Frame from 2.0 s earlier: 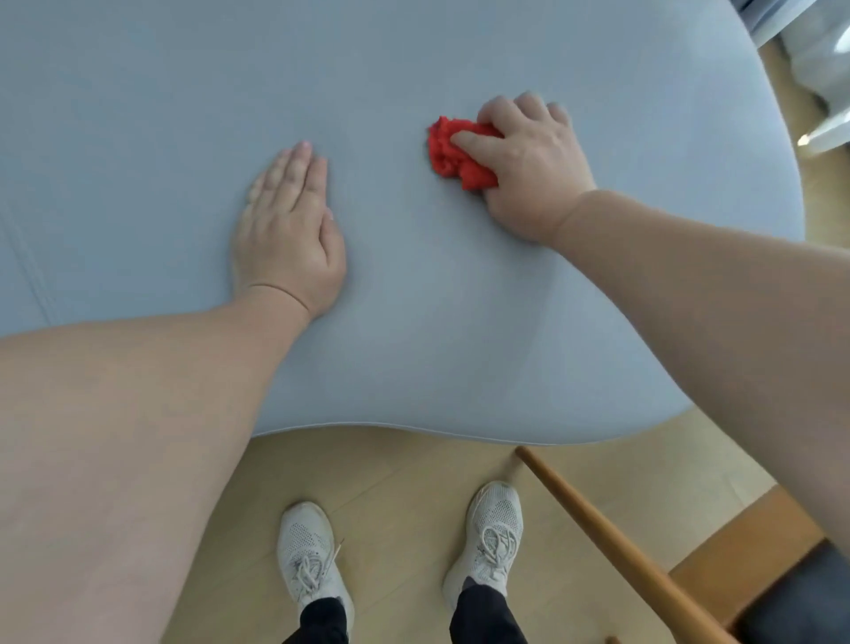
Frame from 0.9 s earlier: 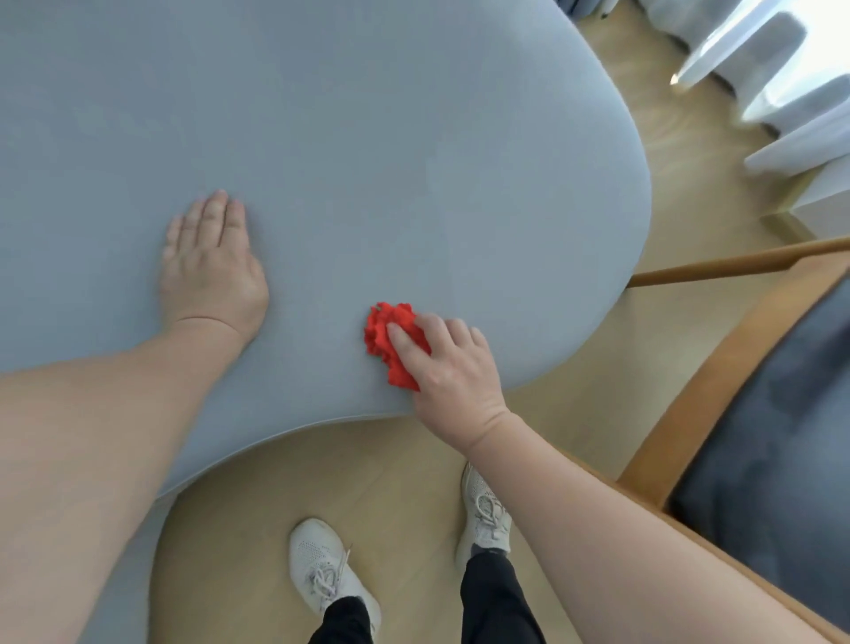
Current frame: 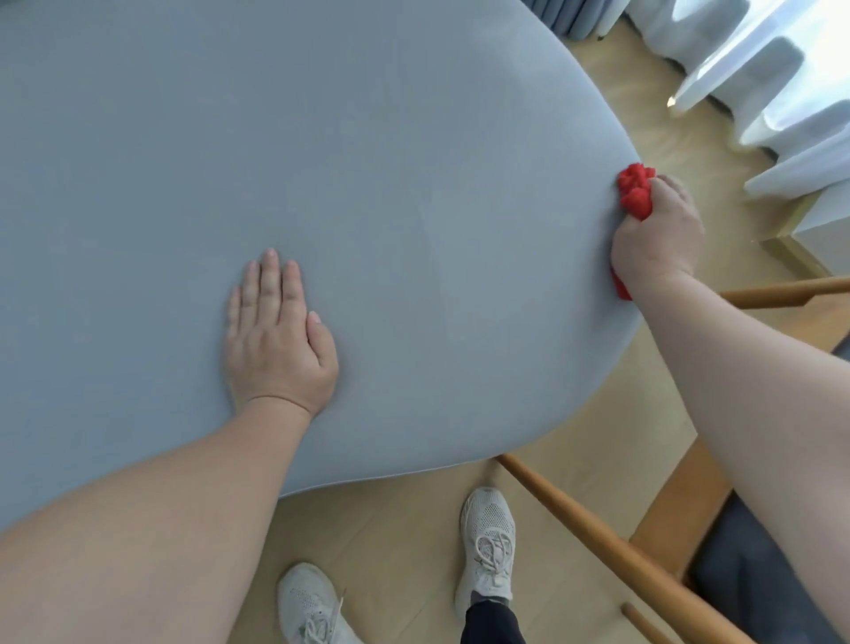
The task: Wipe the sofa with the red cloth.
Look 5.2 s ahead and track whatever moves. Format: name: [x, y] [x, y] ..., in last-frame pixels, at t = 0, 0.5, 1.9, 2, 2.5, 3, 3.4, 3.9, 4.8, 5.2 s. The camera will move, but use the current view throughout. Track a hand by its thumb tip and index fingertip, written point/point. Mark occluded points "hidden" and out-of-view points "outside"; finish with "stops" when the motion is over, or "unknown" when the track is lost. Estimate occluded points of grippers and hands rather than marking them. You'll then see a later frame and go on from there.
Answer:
red cloth: [635, 202] [506, 275] [404, 276] [393, 301] [219, 362] outside outside outside [54, 362] [84, 440]
left hand: [308, 314]/[279, 264] [305, 316]/[276, 267] [312, 305]/[287, 254] [308, 315]/[283, 259] [1, 509]/outside outside outside outside outside outside
right hand: [640, 202]/[628, 202] [502, 300]/[493, 256] [416, 318]/[375, 271] [409, 337]/[364, 292] [245, 378]/[189, 342] [6, 302]/outside outside outside [89, 398]/[20, 378] [107, 506]/[55, 457]

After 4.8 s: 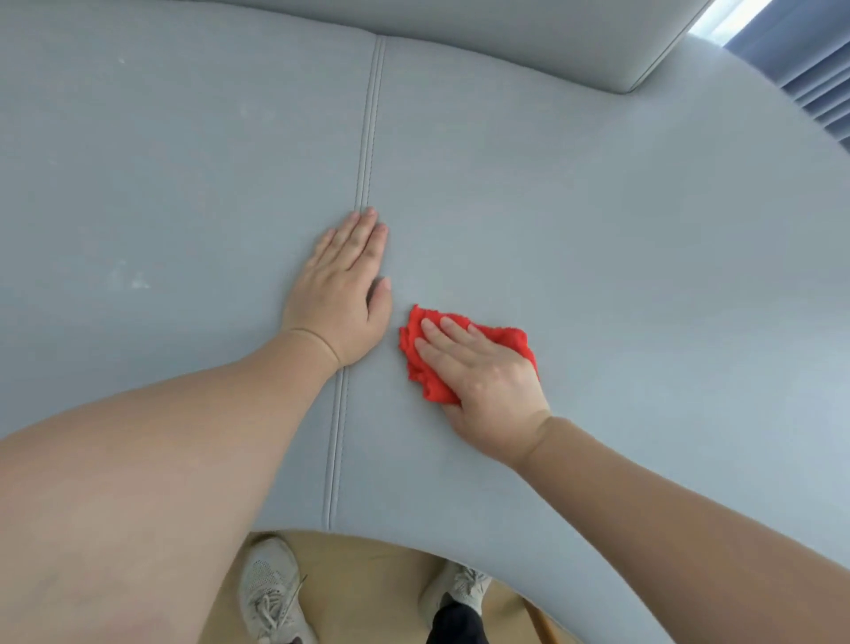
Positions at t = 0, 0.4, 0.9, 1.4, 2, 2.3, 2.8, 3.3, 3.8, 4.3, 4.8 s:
red cloth: [452, 351] [438, 429] [414, 464] [348, 380] [374, 228] [368, 225] [379, 189] [387, 27] [355, 24] [341, 82] [320, 283]
left hand: [383, 277]/[374, 227] [380, 277]/[375, 221] [281, 398]/[290, 352] [253, 391]/[267, 338] [253, 393]/[269, 338] [251, 393]/[263, 337] [254, 390]/[267, 332] [252, 391]/[267, 335] [252, 392]/[266, 330] [249, 385]/[265, 327] [239, 387]/[253, 336]
right hand: [447, 392]/[426, 343] [424, 496]/[406, 419] [427, 499]/[395, 488] [358, 404]/[329, 389] [365, 234]/[364, 215] [358, 244]/[352, 200] [414, 197]/[381, 178] [406, 42]/[392, 1] [373, 39]/outside [358, 117]/[330, 81] [346, 331]/[310, 295]

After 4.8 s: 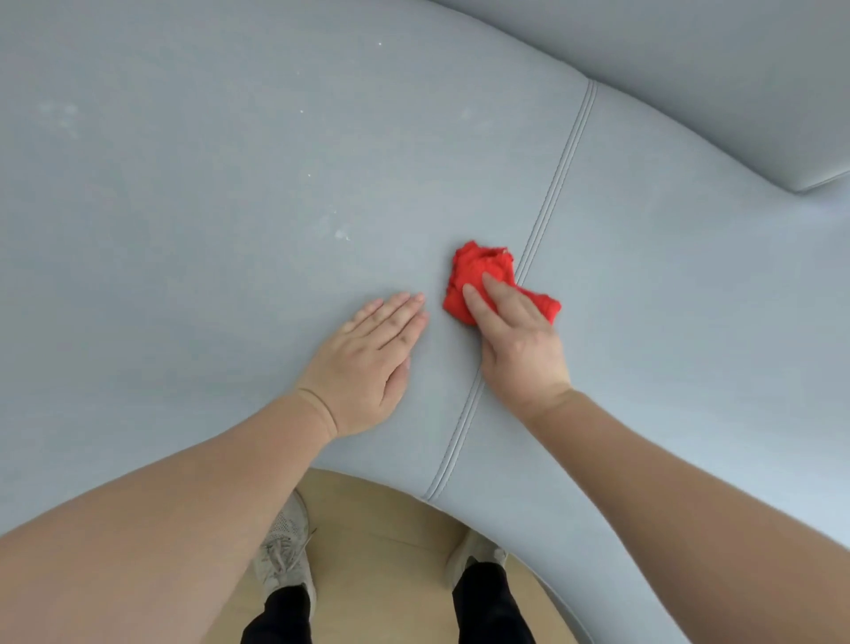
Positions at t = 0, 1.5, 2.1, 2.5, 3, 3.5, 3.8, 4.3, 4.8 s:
red cloth: [486, 284] [403, 247] [476, 96] [521, 32] [451, 26] [377, 89] [341, 165] [312, 331] [271, 396]
left hand: [404, 353]/[418, 312] [253, 322]/[259, 278] [255, 323]/[263, 273] [254, 321]/[263, 270] [256, 324]/[264, 271] [254, 322]/[266, 273] [256, 324]/[266, 278] [194, 333]/[211, 291] [108, 343]/[123, 299]
right hand: [492, 332]/[475, 291] [433, 260]/[393, 256] [481, 110]/[467, 94] [521, 48]/[513, 28] [450, 36]/[443, 18] [369, 116]/[361, 98] [334, 199]/[323, 182] [315, 370]/[286, 350] [273, 436]/[240, 421]

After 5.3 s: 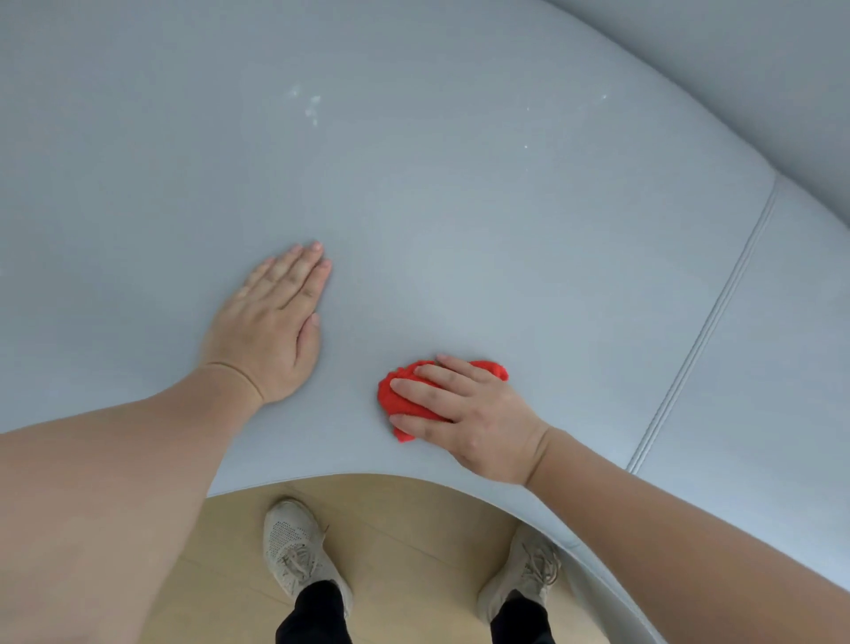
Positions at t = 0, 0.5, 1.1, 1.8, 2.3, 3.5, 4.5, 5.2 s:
red cloth: [422, 394] [433, 290] [507, 150] [595, 55] [567, 12] [452, 108] [359, 372] [299, 364]
left hand: [312, 309]/[316, 263] [309, 311]/[317, 266] [308, 308]/[316, 260] [308, 309]/[320, 257] [307, 312]/[320, 259] [307, 307]/[320, 256] [196, 355]/[207, 313] [196, 338]/[209, 292]
right hand: [434, 413]/[400, 410] [466, 295]/[429, 290] [514, 159]/[497, 151] [596, 67]/[586, 49] [563, 21]/[554, 13] [435, 132]/[427, 112] [358, 418]/[326, 395] [305, 377]/[281, 384]

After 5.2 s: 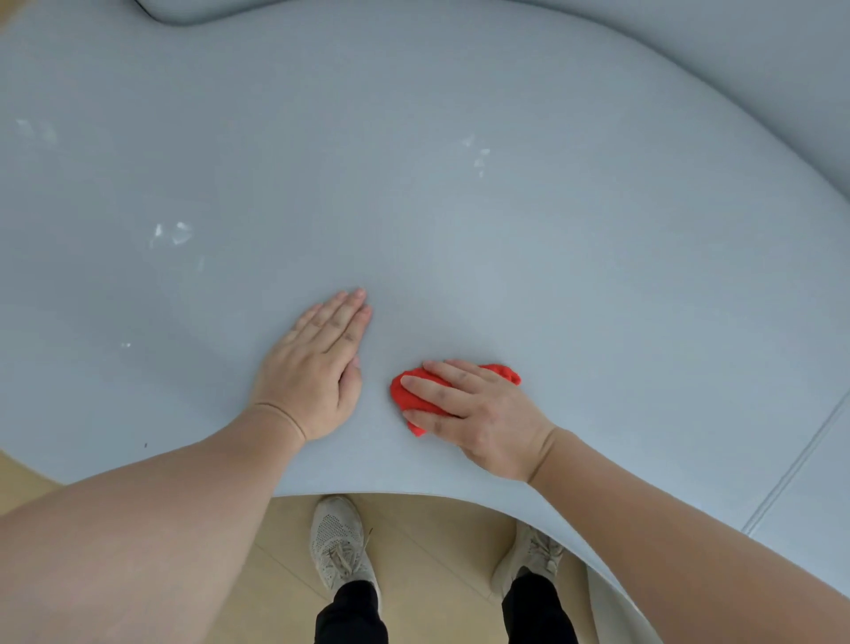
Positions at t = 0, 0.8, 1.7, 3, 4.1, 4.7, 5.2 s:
red cloth: [433, 393] [503, 195] [617, 38] [475, 101] [380, 425] [331, 411] [322, 281]
left hand: [349, 354]/[359, 311] [347, 354]/[356, 306] [350, 349]/[361, 302] [347, 349]/[359, 301] [221, 441]/[239, 394] [237, 388]/[254, 346] [243, 384]/[260, 339]
right hand: [441, 408]/[412, 408] [511, 203]/[493, 196] [622, 57]/[605, 52] [465, 120]/[454, 98] [379, 464]/[345, 444] [338, 433]/[314, 437] [352, 294]/[318, 294]

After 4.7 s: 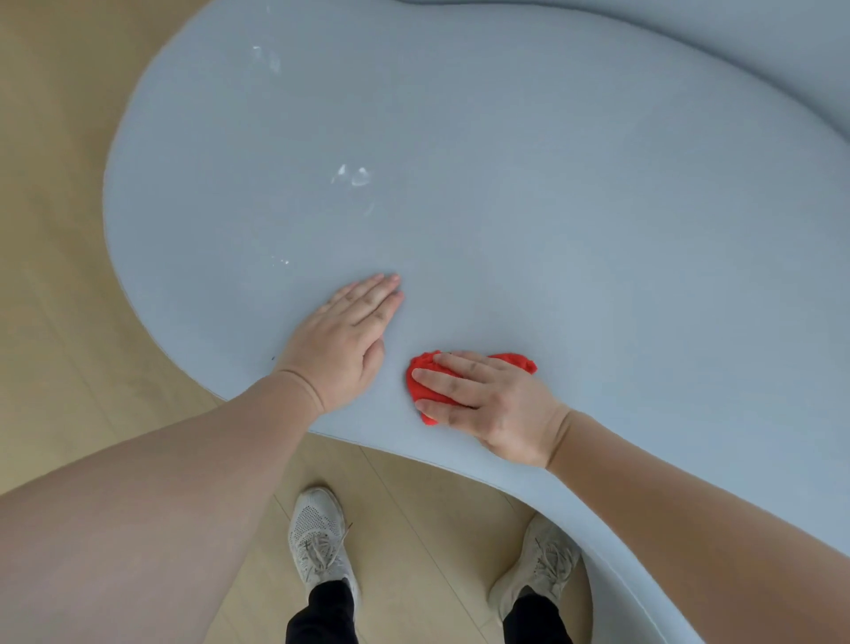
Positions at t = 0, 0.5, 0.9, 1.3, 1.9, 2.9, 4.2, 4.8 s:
red cloth: [448, 380] [468, 258] [526, 140] [552, 101] [615, 28] [477, 48] [364, 303] [316, 346]
left hand: [375, 331]/[389, 298] [374, 330]/[394, 294] [371, 327]/[393, 291] [372, 326]/[390, 296] [375, 325]/[398, 289] [376, 325]/[397, 289] [238, 367]/[268, 339] [186, 329]/[212, 296]
right hand: [450, 402]/[424, 400] [492, 278]/[462, 269] [535, 154]/[518, 143] [558, 115]/[543, 102] [617, 39]/[605, 29] [459, 60]/[451, 41] [354, 334]/[339, 310] [312, 379]/[284, 363]

